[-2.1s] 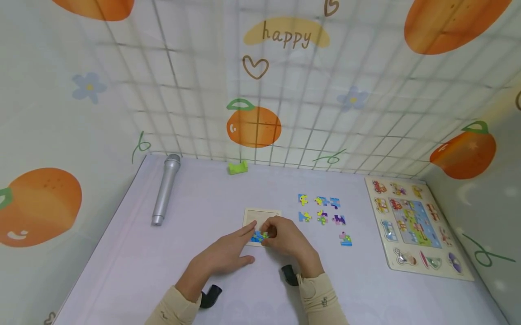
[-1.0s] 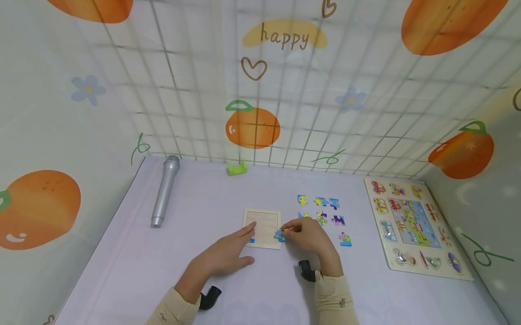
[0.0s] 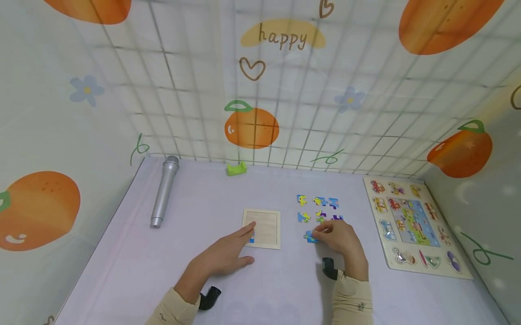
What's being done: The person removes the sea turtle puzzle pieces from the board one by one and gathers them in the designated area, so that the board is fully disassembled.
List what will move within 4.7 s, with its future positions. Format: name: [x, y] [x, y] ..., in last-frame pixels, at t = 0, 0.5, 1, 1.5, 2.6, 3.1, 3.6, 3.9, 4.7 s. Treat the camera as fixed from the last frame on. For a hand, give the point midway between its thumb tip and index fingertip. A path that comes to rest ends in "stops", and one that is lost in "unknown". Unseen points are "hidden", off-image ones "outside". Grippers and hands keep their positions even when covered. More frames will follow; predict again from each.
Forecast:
blue and green jigsaw piece: [310, 237] [321, 236] stops
right hand: [312, 234] [324, 235] [325, 235] [325, 235] [325, 236] [325, 236] [323, 232] [310, 226] [261, 229]

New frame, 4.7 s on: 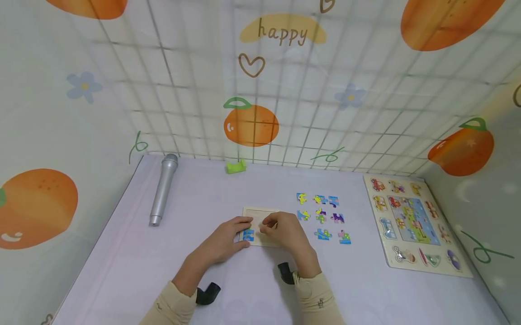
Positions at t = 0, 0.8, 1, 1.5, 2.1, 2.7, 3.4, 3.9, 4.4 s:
blue corner jigsaw piece: [248, 235] [248, 234] [249, 233] [248, 233] [247, 234] [263, 234] [289, 235] [298, 235] [305, 235]
right hand: [260, 228] [248, 233] [248, 234] [247, 233] [247, 229] [262, 228] [288, 230] [298, 230] [305, 229]

